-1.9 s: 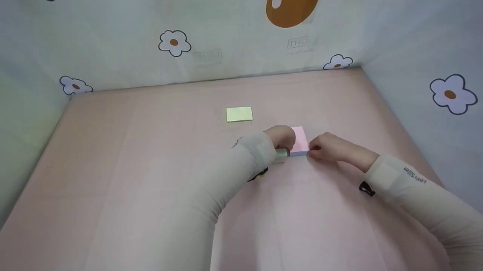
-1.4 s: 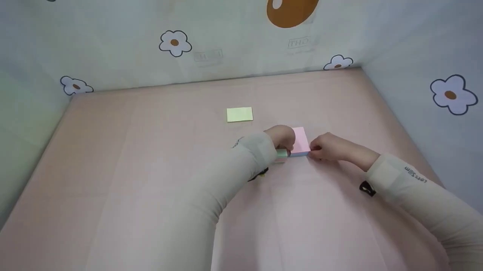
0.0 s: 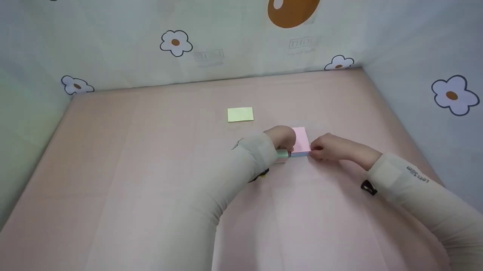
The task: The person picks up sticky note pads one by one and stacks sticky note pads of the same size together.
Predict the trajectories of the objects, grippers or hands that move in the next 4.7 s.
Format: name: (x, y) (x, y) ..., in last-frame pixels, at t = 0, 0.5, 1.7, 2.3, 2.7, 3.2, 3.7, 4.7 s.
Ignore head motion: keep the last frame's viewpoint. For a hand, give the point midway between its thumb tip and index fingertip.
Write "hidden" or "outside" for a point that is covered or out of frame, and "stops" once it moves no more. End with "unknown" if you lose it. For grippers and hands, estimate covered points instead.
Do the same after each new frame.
yellow sticky note pad: (241, 114) (241, 114) (241, 114) (239, 115) (240, 116) (251, 102) (287, 119) (295, 137)
left hand: (287, 152) (289, 153) (197, 159) stops
right hand: (309, 159) (311, 159) (260, 113) (245, 119) (246, 120) (253, 109) (288, 128) (293, 142)

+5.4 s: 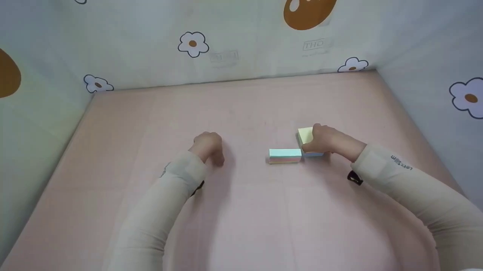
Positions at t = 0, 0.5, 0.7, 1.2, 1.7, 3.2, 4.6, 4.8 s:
left hand: (214, 158) (214, 158) (213, 158) (269, 133) (296, 148) (301, 154) (297, 149) (299, 150)
right hand: (307, 144) (306, 145) (307, 144) (322, 149) (322, 156) (322, 155) (319, 147) (319, 148)

